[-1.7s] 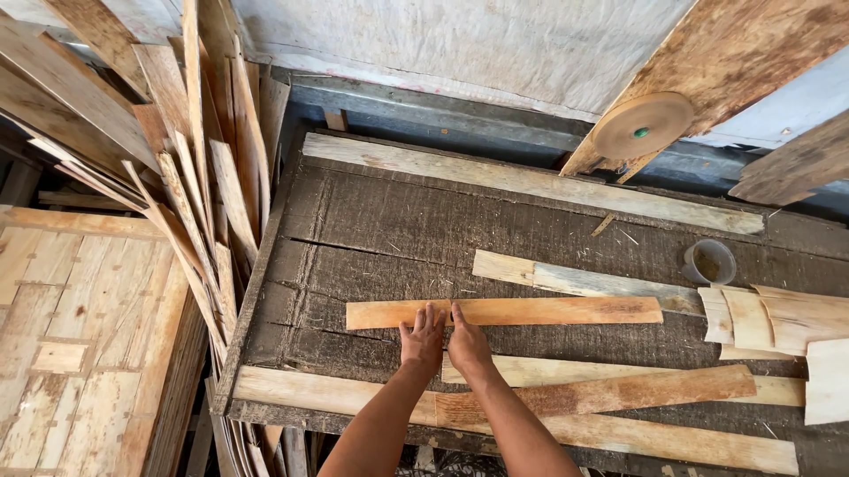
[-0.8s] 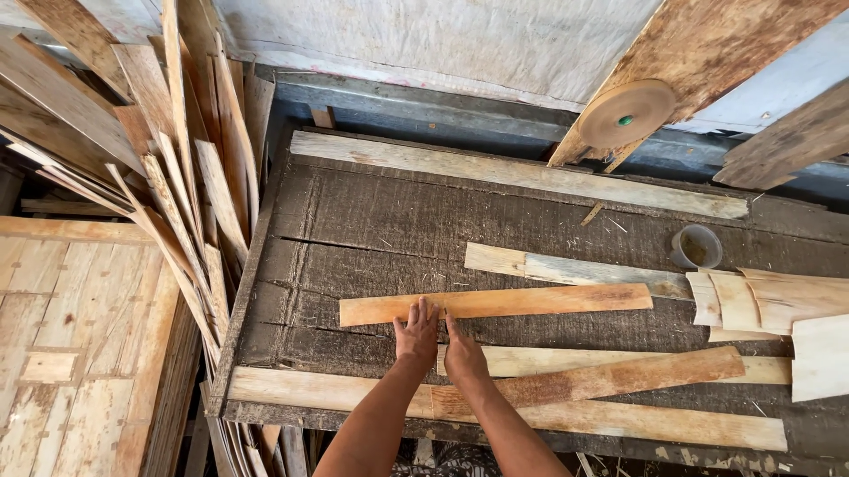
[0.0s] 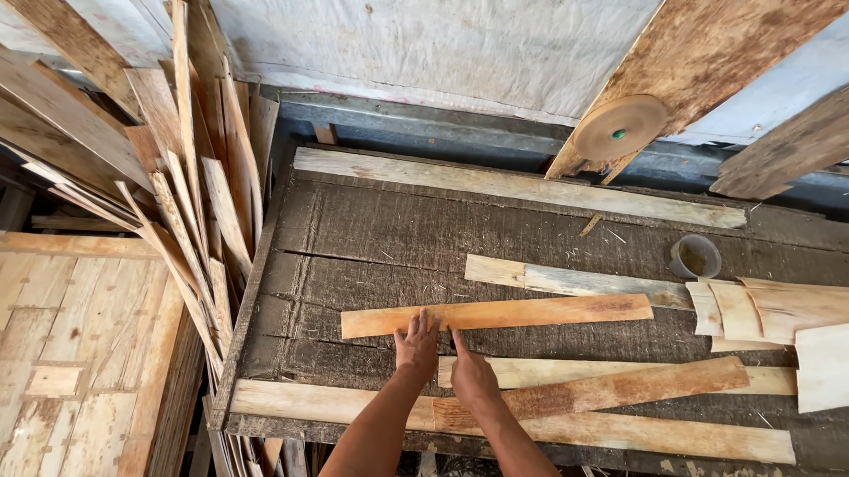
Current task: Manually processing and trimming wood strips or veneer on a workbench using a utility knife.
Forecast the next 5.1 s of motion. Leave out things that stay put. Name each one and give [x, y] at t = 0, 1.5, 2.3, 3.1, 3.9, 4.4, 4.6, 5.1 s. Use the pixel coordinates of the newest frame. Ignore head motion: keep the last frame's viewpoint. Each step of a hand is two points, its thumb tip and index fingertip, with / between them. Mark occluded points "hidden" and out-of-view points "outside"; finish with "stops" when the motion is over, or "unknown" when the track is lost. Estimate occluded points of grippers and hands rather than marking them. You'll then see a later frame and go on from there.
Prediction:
right hand: [459, 365]/[461, 329] [463, 370]/[458, 334] [456, 347]/[457, 315] [463, 373]/[461, 339] [462, 358]/[458, 324] [458, 370]/[457, 336] [458, 370]/[457, 338] [465, 377]/[463, 340]

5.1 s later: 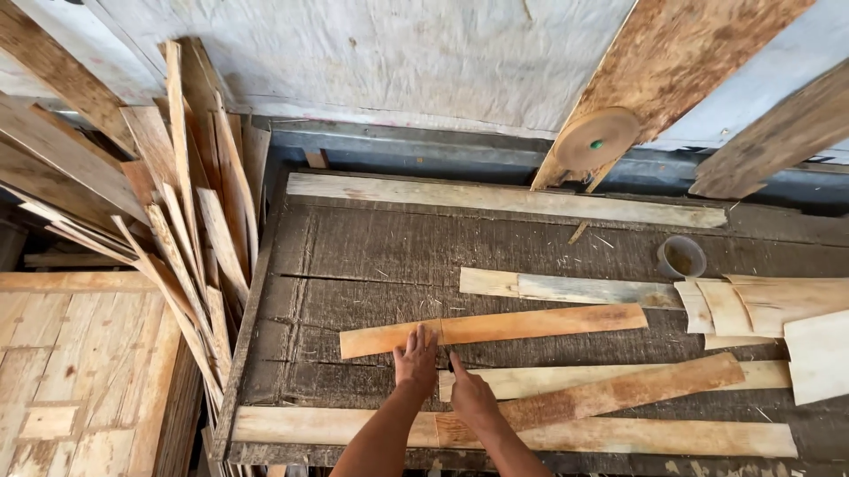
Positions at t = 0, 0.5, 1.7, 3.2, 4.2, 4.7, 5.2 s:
orange veneer strip: [496, 326] [495, 327] [543, 324] [543, 324] [552, 320] [544, 324] [469, 286]
short veneer offcut: hidden hidden [388, 339] outside hidden hidden hidden
red utility knife: [450, 355] [444, 338] [450, 364] [533, 428] [531, 354] [527, 355] [524, 380]
left hand: [424, 372]/[433, 329] [429, 372]/[433, 330] [422, 364]/[435, 328] [487, 418]/[480, 417] [465, 341]/[465, 314] [454, 342]/[457, 314] [424, 361]/[407, 338]
right hand: [461, 389]/[457, 351] [450, 365]/[453, 330] [455, 388]/[458, 355] [524, 436]/[525, 432] [521, 368]/[535, 348] [505, 355]/[519, 332] [468, 348]/[475, 327]

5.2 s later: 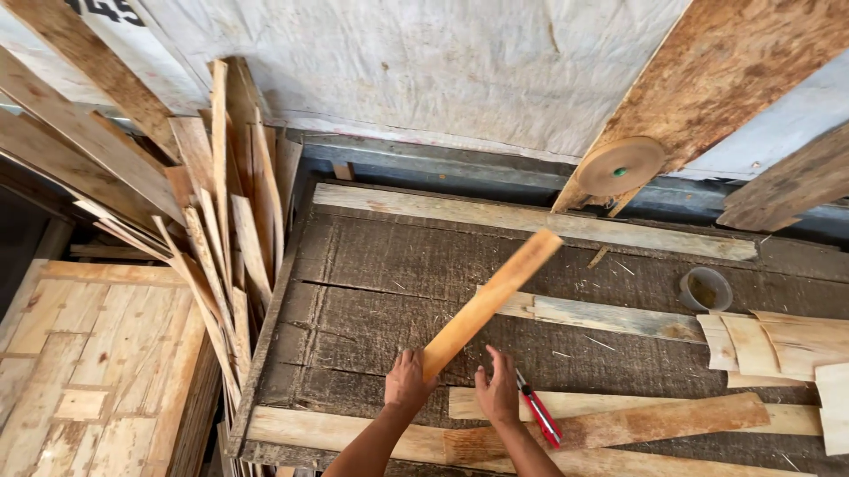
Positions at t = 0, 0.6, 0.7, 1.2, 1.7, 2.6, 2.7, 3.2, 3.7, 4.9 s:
orange veneer strip: [484, 305] [426, 310] [428, 312] [435, 305] [425, 315] [326, 306] [324, 306] [312, 304] stops
left hand: [436, 378]/[420, 354] [403, 385]/[382, 365] [402, 378]/[383, 366] [407, 378]/[388, 353] [395, 359]/[392, 357] [320, 356]/[321, 356] [316, 356]/[316, 357] [306, 357]/[301, 356] [303, 359]/[297, 357] [303, 352]/[304, 323]
right hand: [480, 368]/[489, 346] [436, 374]/[443, 352] [436, 374]/[444, 352] [433, 387]/[439, 364] [428, 383]/[436, 361] [332, 361]/[343, 330] [328, 362]/[339, 327] [321, 361]/[332, 325] [320, 359]/[332, 324] [325, 361]/[333, 332]

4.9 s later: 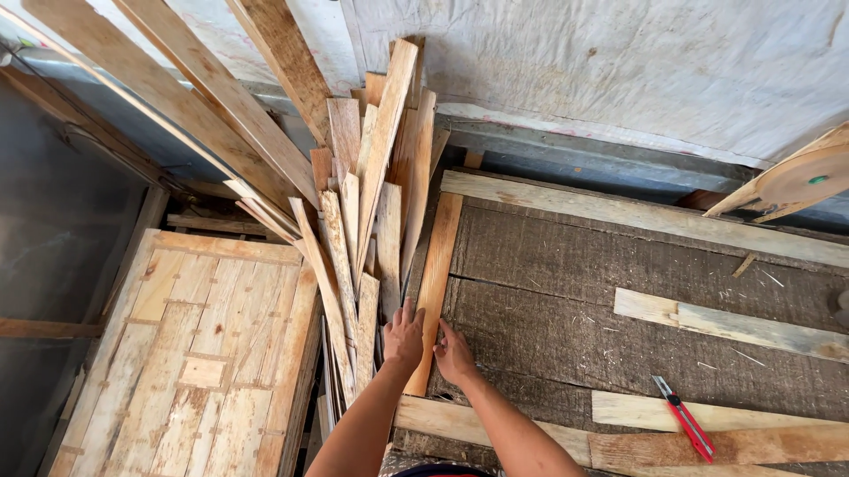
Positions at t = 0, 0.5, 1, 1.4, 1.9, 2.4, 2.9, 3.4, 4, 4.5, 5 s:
orange veneer strip: [435, 289] [430, 286] [427, 286] [425, 275] [429, 283] [430, 291] [416, 281] stops
red utility knife: [686, 420] [686, 420] [686, 420] [686, 420] [686, 420] [686, 420] [686, 420] [686, 420] [664, 421] [674, 431] [673, 442]
reddish-brown veneer strip: [743, 448] [743, 448] [743, 448] [743, 448] [743, 448] [743, 448] [743, 448] [743, 448] [741, 453] [752, 461] [724, 436]
left hand: [420, 337]/[421, 307] [419, 332]/[425, 303] [426, 316]/[431, 285] [425, 324]/[431, 285] [426, 316]/[434, 284] [416, 345]/[426, 310] [469, 388]/[469, 347] [518, 407]/[515, 366] [573, 442]/[560, 390] [589, 474]/[583, 435] [563, 394]/[561, 385]
right hand: [436, 347]/[442, 318] [441, 337]/[439, 316] [446, 293]/[450, 272] [433, 278]/[441, 250] [447, 289]/[445, 268] [465, 357]/[459, 329] [499, 381]/[493, 352] [549, 404]/[543, 379] [658, 439]/[673, 417] [673, 444]/[676, 432] [670, 451]/[672, 448]

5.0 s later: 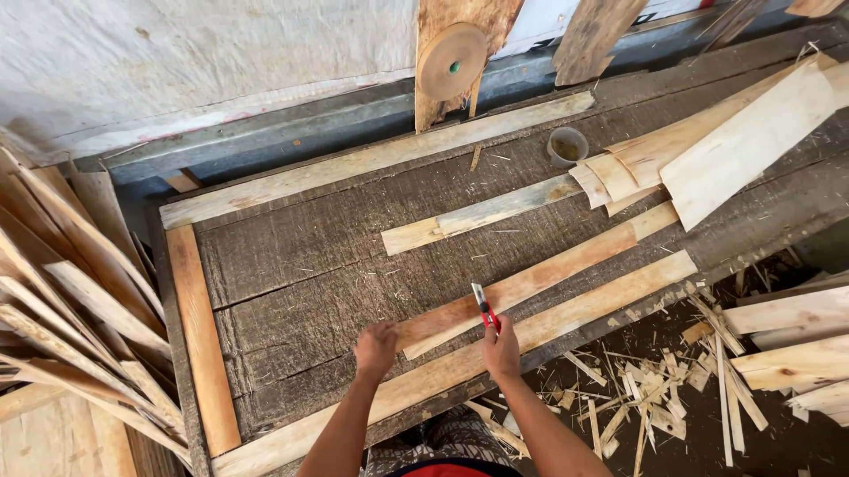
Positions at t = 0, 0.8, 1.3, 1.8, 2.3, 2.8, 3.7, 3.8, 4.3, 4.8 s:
red utility knife: [488, 315] [518, 295] [579, 251] [591, 232] [584, 225] [588, 211] [579, 213] [575, 216] [560, 238] [555, 226]
grey-stained veneer strip: [511, 205] [511, 205] [511, 205] [511, 205] [511, 205] [519, 199] [497, 232] [492, 236] [487, 242] [494, 247]
left hand: [396, 333]/[394, 325] [462, 322]/[449, 295] [522, 287]/[499, 262] [528, 275]/[496, 258] [549, 263]/[524, 245] [534, 230]/[518, 208] [462, 270]/[450, 240] [450, 279]/[434, 244] [503, 244]/[487, 220] [506, 245]/[482, 222]
right hand: [491, 323]/[495, 319] [519, 296]/[522, 295] [584, 253]/[583, 244] [598, 235]/[600, 220] [590, 230]/[593, 210] [592, 215]/[599, 192] [582, 220]/[586, 196] [576, 224]/[580, 200] [561, 245]/[560, 224] [553, 235]/[553, 212]

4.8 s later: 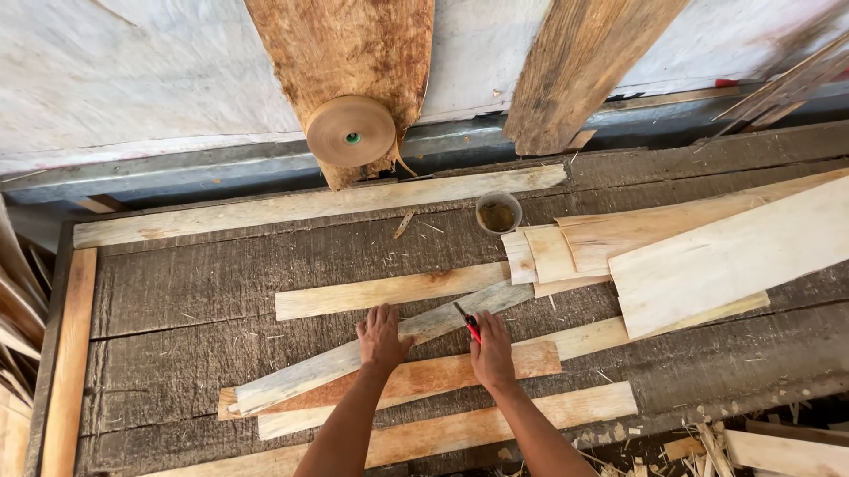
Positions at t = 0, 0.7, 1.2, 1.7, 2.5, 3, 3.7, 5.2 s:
red utility knife: [474, 330] [495, 315] [491, 317] [450, 336] [450, 336] [450, 336] hidden hidden
grey-stained veneer strip: [391, 342] [397, 345] [397, 345] [394, 350] [367, 350] [345, 357] [357, 377] [347, 397]
pale veneer strip with brown spot: [393, 289] [401, 304] [356, 330] [363, 338] [343, 338] [307, 355] [318, 368] [295, 396]
left hand: [413, 339]/[395, 306] [434, 304]/[420, 279] [376, 307]/[350, 318] [406, 311]/[395, 314] [402, 305]/[389, 306] [348, 321]/[336, 328] [385, 324]/[374, 330] [310, 360]/[307, 381]
right hand: [474, 338]/[479, 312] [491, 325]/[511, 302] [483, 326]/[503, 300] [444, 329]/[447, 307] [457, 326]/[469, 301] [443, 320]/[452, 286] [419, 339]/[433, 330] [362, 389]/[351, 344]

